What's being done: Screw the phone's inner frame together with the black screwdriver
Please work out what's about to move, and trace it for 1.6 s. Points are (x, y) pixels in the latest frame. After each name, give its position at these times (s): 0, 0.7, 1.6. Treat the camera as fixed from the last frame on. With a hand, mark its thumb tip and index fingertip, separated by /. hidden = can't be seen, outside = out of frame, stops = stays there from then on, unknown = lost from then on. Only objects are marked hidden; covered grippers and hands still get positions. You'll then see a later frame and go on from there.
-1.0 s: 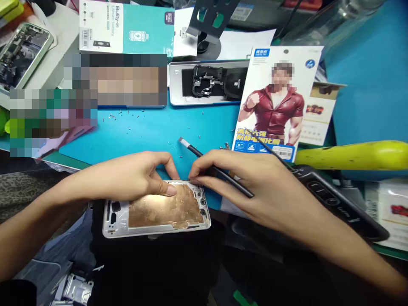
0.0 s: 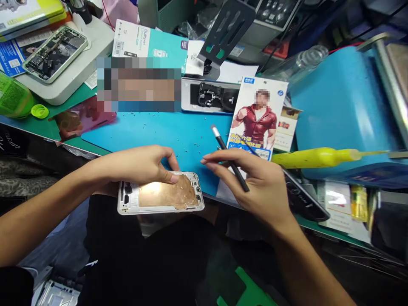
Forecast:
black-handled scraper knife with silver collar: (230, 159) (206, 167) (215, 163)
right hand: (213, 163)/(207, 158) (189, 171)/(191, 172) (202, 172)/(199, 174)

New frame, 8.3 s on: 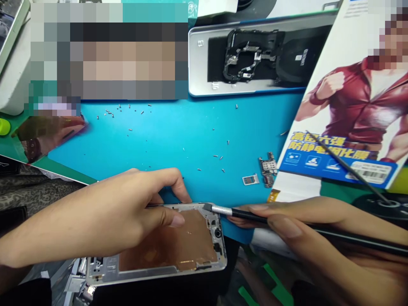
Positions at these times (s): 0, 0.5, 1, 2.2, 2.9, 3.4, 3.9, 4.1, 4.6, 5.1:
phone inner frame with copper sheet: (156, 243) (157, 243) (157, 243) (156, 244) outside outside outside outside outside outside
black-handled scraper knife with silver collar: hidden (303, 228) (309, 233) hidden outside hidden outside outside outside hidden
left hand: (186, 212)/(179, 212) (190, 214)/(182, 213) (191, 213)/(183, 213) (192, 217)/(181, 213) outside/(166, 302) outside outside outside outside outside/(127, 298)

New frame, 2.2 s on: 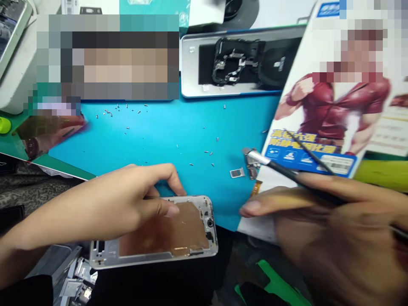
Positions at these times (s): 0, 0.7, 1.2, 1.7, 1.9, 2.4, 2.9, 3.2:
phone inner frame with copper sheet: (154, 232) outside outside outside outside outside outside (153, 260)
black-handled scraper knife with silver collar: hidden (238, 285) hidden outside outside outside hidden outside
left hand: (185, 206)/(176, 205) outside/(162, 282) outside outside outside outside outside/(128, 280) (165, 243)/(170, 195)

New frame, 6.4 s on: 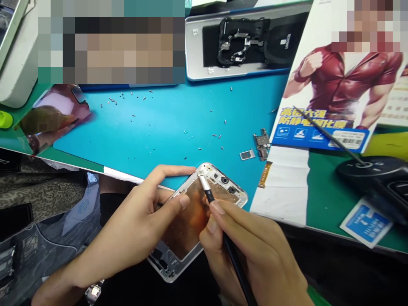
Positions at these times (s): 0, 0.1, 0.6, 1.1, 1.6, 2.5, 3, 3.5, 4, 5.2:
phone inner frame with copper sheet: (193, 221) (194, 221) (195, 244) outside outside outside outside outside outside outside
left hand: (190, 193)/(193, 174) (190, 194)/(194, 174) (196, 216)/(189, 186) outside outside outside outside outside unknown

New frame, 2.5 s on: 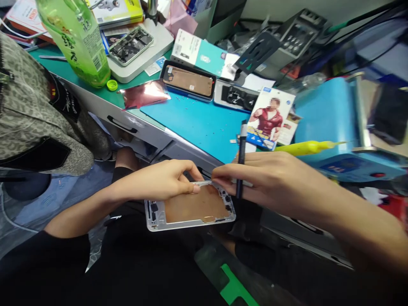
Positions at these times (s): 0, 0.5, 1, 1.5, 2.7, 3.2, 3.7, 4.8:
phone inner frame with copper sheet: (190, 207) (193, 207) (195, 206) (195, 204) (195, 196) (164, 167) (151, 147) (131, 188)
black-handled scraper knife with silver collar: (242, 161) (228, 168) (237, 162) hidden (248, 150) (335, 178) (274, 140) (269, 143)
left hand: (205, 191)/(200, 188) (207, 193)/(202, 191) (205, 193)/(203, 191) (206, 192)/(206, 191) (209, 183)/(202, 181) (173, 149)/(171, 146) (163, 141)/(179, 129) (130, 179)/(154, 160)
right hand: (223, 174)/(220, 185) (222, 190)/(221, 188) (218, 186)/(220, 178) unknown

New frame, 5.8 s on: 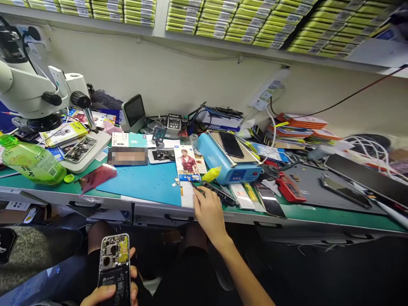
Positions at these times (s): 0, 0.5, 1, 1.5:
phone inner frame with copper sheet: (115, 274) (118, 273) (117, 258) (104, 215)
left hand: (118, 284)/(125, 242) (125, 275)/(132, 236) (116, 249)/(135, 230) (98, 204)/(123, 203)
right hand: (196, 195)/(192, 189) (195, 201)/(190, 190) (184, 223)/(174, 226) (161, 199)/(158, 198)

